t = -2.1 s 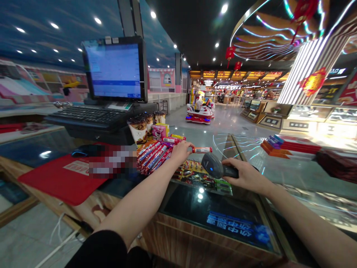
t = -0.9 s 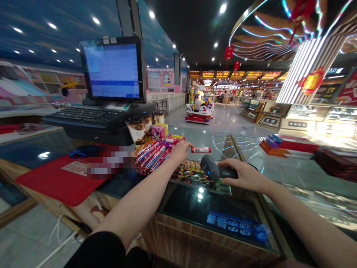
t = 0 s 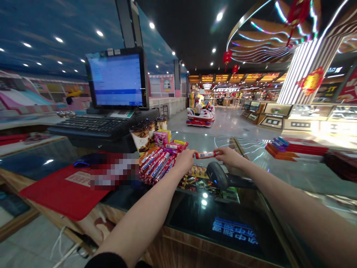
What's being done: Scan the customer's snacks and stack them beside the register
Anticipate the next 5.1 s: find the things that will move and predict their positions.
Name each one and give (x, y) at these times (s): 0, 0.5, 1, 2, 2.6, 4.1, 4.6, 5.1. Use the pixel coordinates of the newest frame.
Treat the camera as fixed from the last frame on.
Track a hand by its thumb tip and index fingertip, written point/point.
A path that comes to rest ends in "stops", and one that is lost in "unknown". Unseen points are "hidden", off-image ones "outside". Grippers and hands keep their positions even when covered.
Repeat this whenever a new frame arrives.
red and white candy roll: (206, 155) (205, 151) (187, 137) (179, 141) (179, 143) (173, 142) stops
left hand: (192, 156)/(197, 154) (194, 153)/(198, 148) (178, 134)/(182, 134) (174, 141)/(173, 143) (173, 142)/(172, 142) (210, 138)/(208, 136) (237, 142)/(235, 139) (265, 153)/(262, 150)
right hand: (217, 158)/(212, 154) (212, 152)/(210, 152) (194, 140)/(193, 141) (183, 140)/(184, 142) (182, 140)/(183, 143) (257, 153)/(251, 154) (288, 162)/(280, 160) (312, 168)/(301, 164)

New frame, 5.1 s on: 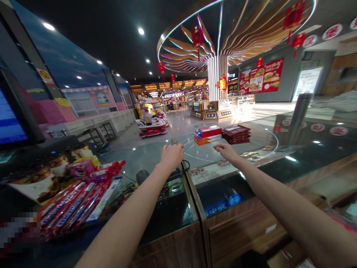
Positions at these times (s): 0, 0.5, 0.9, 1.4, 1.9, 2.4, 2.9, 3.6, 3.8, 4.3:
purple candy stick: hidden hidden hidden (199, 134) (196, 134) (191, 138) (198, 151) (197, 153) (196, 151) (183, 150)
purple candy stick: hidden hidden hidden (200, 134) (198, 134) (193, 139) (198, 152) (196, 157) (195, 160) (195, 160)
purple candy stick: hidden hidden hidden (200, 136) (198, 135) (194, 141) (197, 154) (195, 159) (195, 163) (195, 163)
left hand: (183, 151)/(183, 149) (195, 148)/(194, 143) (201, 141)/(197, 132) (203, 138)/(199, 133) (195, 138)/(196, 133) (192, 142)/(191, 138) (195, 156)/(197, 150) (193, 156)/(194, 154) (191, 154)/(192, 151) (177, 152)/(179, 149)
right hand: (216, 149)/(212, 148) (212, 145)/(208, 143) (211, 146)/(207, 143) (212, 144)/(208, 142) (213, 144)/(209, 143) (213, 145)/(209, 144) (203, 157)/(200, 150) (202, 158)/(199, 153) (201, 155)/(198, 149) (191, 154)/(185, 148)

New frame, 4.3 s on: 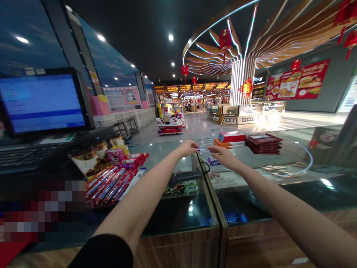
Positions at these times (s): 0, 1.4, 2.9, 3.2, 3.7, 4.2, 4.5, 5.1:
black handheld barcode scanner: (181, 177) (181, 177) (181, 177) (171, 179) (171, 176) (172, 175) (172, 175) (174, 166)
purple candy stick: (204, 150) (166, 166) (162, 164) (161, 164) (162, 166) (163, 163) stops
left hand: (198, 152)/(200, 149) (161, 170)/(162, 166) (156, 164)/(157, 165) (159, 170)/(159, 165) (158, 171)/(161, 165) (158, 165)/(161, 162) stops
right hand: (212, 155)/(206, 149) (179, 164)/(171, 160) (184, 184)/(176, 168) (183, 189)/(174, 174) (181, 184)/(177, 174) (182, 183)/(178, 175) (181, 182)/(178, 174) (181, 174)/(181, 169)

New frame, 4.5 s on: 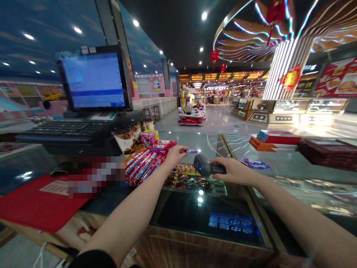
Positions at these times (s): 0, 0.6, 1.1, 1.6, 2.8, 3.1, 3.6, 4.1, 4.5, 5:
black handheld barcode scanner: (207, 167) (210, 158) (210, 157) (211, 156) (210, 160) (210, 162) (210, 165) (211, 160) stops
right hand: (214, 176)/(210, 167) (215, 168)/(214, 162) (217, 168)/(215, 162) (217, 168)/(215, 161) (217, 171)/(213, 163) (217, 173)/(213, 165) (217, 174)/(212, 166) (217, 170)/(214, 161) stops

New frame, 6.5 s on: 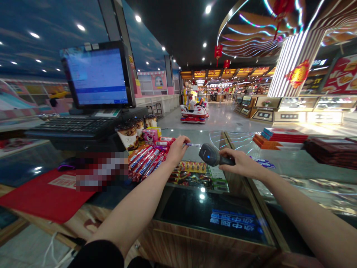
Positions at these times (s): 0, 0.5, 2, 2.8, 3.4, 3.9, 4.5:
black handheld barcode scanner: (214, 156) (213, 156) (211, 158) (209, 165) stops
purple candy stick: (193, 144) (193, 144) (194, 143) (193, 143) (193, 146) (185, 153) (190, 155)
left hand: (187, 146)/(190, 144) (187, 146)/(189, 144) (191, 143)/(189, 145) (190, 144)/(187, 145) (190, 148)/(189, 147) (180, 152)/(183, 151) (186, 158)/(188, 157)
right hand: (220, 167)/(218, 158) (220, 167)/(217, 157) (218, 169)/(217, 160) (218, 176)/(213, 164) stops

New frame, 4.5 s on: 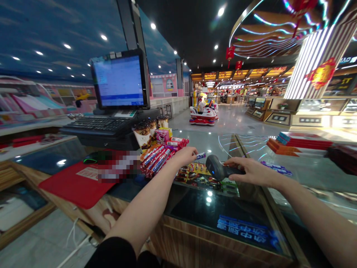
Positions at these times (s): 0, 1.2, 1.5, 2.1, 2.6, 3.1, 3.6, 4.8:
black handheld barcode scanner: (220, 169) (221, 170) (222, 170) (221, 170) (235, 164) stops
purple candy stick: (200, 156) (150, 149) (150, 149) (151, 144) stops
purple candy stick: (276, 167) (276, 167) (276, 167) (276, 167) (276, 167) (276, 167) (276, 167) (256, 139)
left hand: (196, 158)/(198, 158) (149, 149)/(148, 149) (148, 152)/(150, 149) (144, 149)/(150, 144) (183, 136)/(189, 135) (225, 140)/(228, 141) (244, 149)/(249, 150) (243, 143)/(246, 138)
right hand: (230, 178)/(224, 166) (229, 178)/(224, 168) (229, 178)/(224, 168) (229, 178)/(224, 166) (237, 160)/(231, 155) (267, 152)/(262, 153) (283, 160)/(273, 158) (266, 146)/(254, 141)

